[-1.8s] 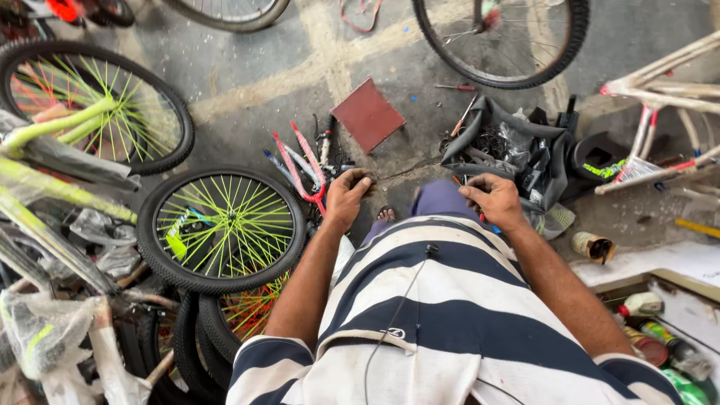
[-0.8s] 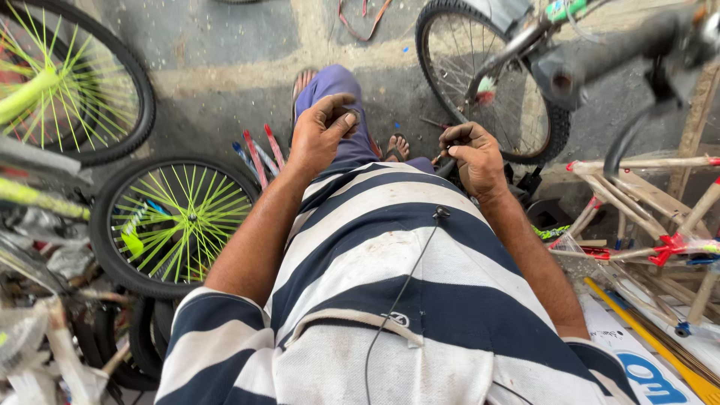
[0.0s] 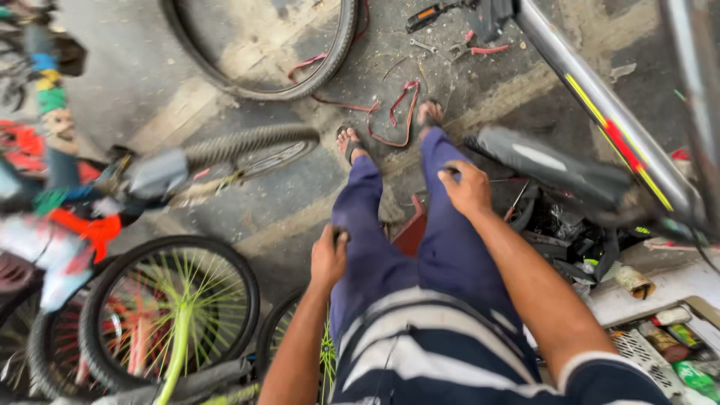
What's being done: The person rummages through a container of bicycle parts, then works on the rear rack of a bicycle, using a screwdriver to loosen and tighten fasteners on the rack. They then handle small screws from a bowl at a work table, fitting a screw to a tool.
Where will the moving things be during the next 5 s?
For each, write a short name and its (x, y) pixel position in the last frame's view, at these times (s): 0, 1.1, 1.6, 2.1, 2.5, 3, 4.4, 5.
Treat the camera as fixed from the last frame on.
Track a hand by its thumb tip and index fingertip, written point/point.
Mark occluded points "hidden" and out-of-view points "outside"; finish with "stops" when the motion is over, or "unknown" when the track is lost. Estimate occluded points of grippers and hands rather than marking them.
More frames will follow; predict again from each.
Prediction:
small metal screw with washer: hidden hidden (437, 73) outside outside outside hidden outside
left hand: (347, 228)/(344, 226) (349, 199)/(347, 196) (418, 68)/(419, 46) outside outside outside outside outside
right hand: (435, 168)/(444, 155) (395, 115)/(398, 110) (449, 82)/(447, 67) outside outside outside outside outside

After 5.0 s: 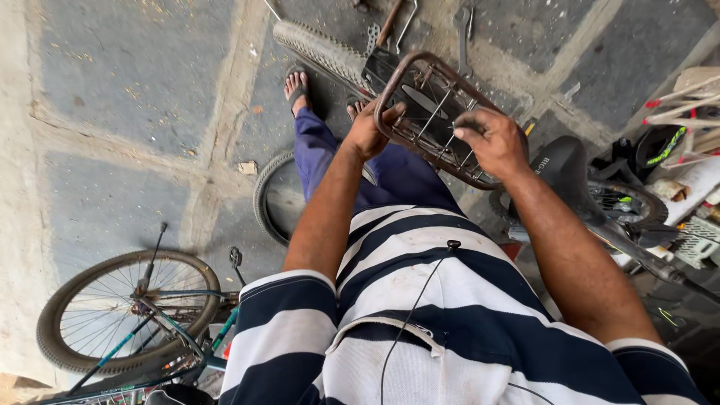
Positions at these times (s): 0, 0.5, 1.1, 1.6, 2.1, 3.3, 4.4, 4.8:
left hand: (409, 91)/(414, 82) (412, 90)/(418, 104) (415, 87)/(414, 105) (410, 85)/(421, 99) (413, 89)/(426, 102) (394, 120)/(427, 106) (409, 117)/(414, 117) (404, 114)/(417, 102)
right hand: (452, 130)/(454, 120) (448, 129)/(447, 121) (447, 119)/(459, 104) (449, 115)/(458, 109) (452, 119)/(460, 112) (446, 127)/(475, 89) (438, 126)/(441, 118) (438, 130)/(440, 119)

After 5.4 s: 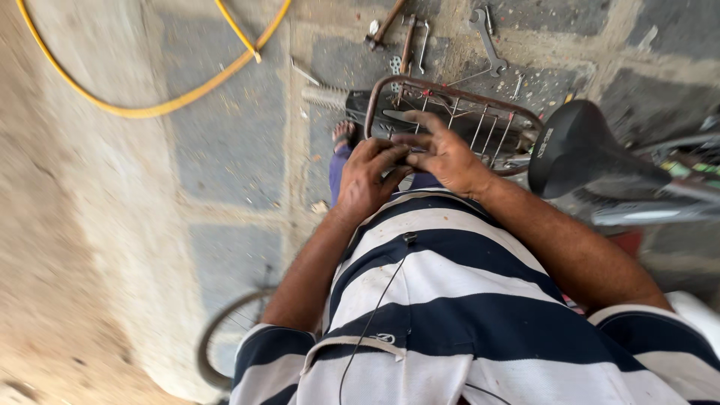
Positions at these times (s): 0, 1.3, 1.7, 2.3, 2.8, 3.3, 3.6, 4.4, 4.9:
left hand: (405, 170)/(402, 149) (385, 168)/(384, 159) (361, 216)/(358, 207) (370, 177)/(366, 170) (363, 165)/(356, 159) (247, 155)/(241, 146) (213, 140)/(200, 129) (140, 0)/(140, 10) outside
right hand: (411, 158)/(404, 116) (377, 276)/(386, 278) (408, 284)/(414, 284) (428, 258)/(435, 261) (399, 251)/(404, 254) (342, 263)/(342, 267) (327, 264)/(332, 274) (298, 98)/(321, 98) (346, 2)/(368, 6)

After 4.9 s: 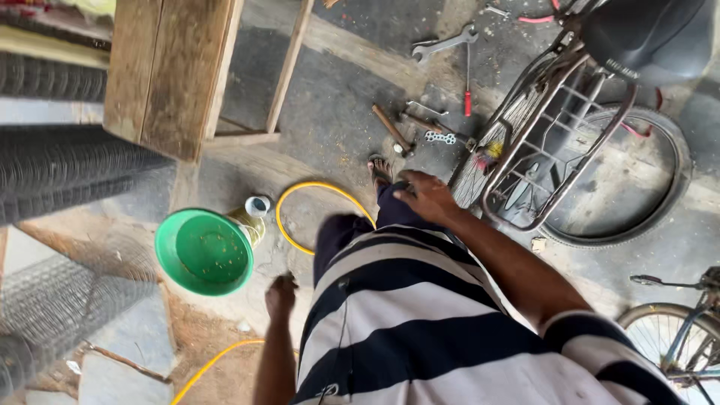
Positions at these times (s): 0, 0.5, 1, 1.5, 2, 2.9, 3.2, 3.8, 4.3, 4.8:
long red-handled screwdriver: (468, 84) (468, 84) (468, 84) (464, 96) (386, 180) (353, 204) (372, 223) (464, 169) (464, 144) (474, 154)
left hand: (297, 262)/(297, 267) (321, 123)/(316, 123) (321, 89)/(319, 84) (306, 99)/(302, 95) (375, 83)/(375, 79) (512, 85)/(502, 85) (621, 131)/(606, 116) (503, 173)/(486, 169) (498, 164)/(477, 160) (504, 170)/(496, 162)
right hand: (394, 195)/(399, 175) (430, 166)/(443, 160) (421, 129)/(444, 125) (428, 109)/(458, 108) (372, 186)/(369, 175) (347, 197)/(337, 209) (347, 214)/(337, 211) (416, 131)/(415, 156) (438, 99)/(428, 128) (446, 112)/(433, 138)

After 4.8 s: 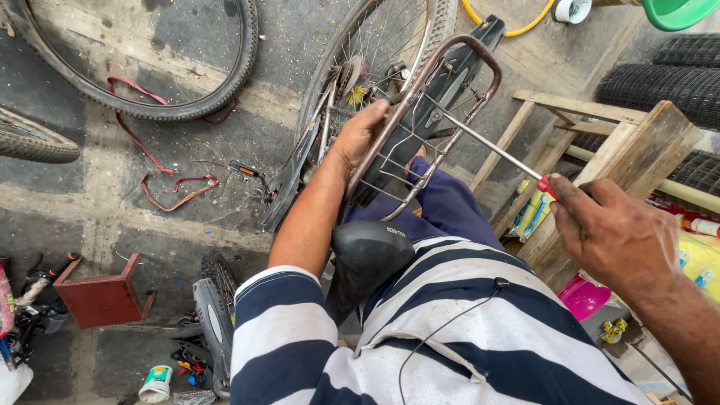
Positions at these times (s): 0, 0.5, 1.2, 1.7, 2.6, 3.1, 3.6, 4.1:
long red-handled screwdriver: (520, 165) (521, 168) (523, 162) (528, 169) (526, 158) (530, 149) (529, 153) (523, 143)
small metal screw with washer: (439, 113) (439, 113) (439, 113) (439, 113) (454, 118) (452, 111) (451, 112) (444, 108)
left hand: (387, 94)/(396, 104) (400, 97)/(415, 97) (400, 92)/(416, 93) (402, 94)/(420, 97) (406, 90)/(420, 86) (406, 85)/(424, 85) (408, 88)/(424, 81) (404, 87)/(418, 83)
right hand: (555, 212)/(556, 183) (560, 220)/(559, 189) (564, 213)/(565, 183) (575, 220)/(575, 194) (568, 200)/(574, 186) (584, 198)/(595, 163) (576, 199)/(567, 164) (553, 164)/(562, 147)

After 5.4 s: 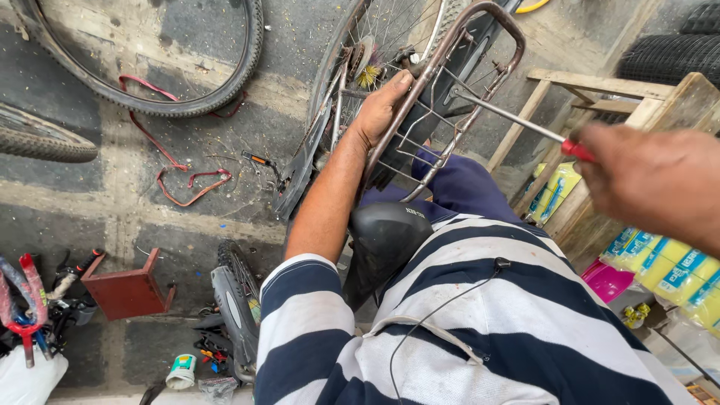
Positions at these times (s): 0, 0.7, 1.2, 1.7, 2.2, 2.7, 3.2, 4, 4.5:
long red-handled screwdriver: (541, 130) (548, 97) outside (467, 3) (357, 58) (321, 15) (325, 19) outside outside
small metal screw with washer: (454, 91) (442, 92) (432, 92) (432, 92) (412, 62) (393, 34) (397, 38) (391, 41) (391, 41)
left hand: (412, 71)/(429, 69) (352, 98)/(353, 93) (411, 99)/(401, 101) (476, 78)/(476, 63) (422, 59)/(396, 53) (412, 51)/(399, 46) (407, 49)/(388, 39) (407, 26)/(384, 34) (395, 19)/(377, 29)
right hand: (592, 173)/(600, 156) (574, 135)/(576, 110) (587, 15)/(591, 11) outside (402, 37)/(343, 33) (383, 18)/(315, 7) (387, 19)/(323, 4) outside outside

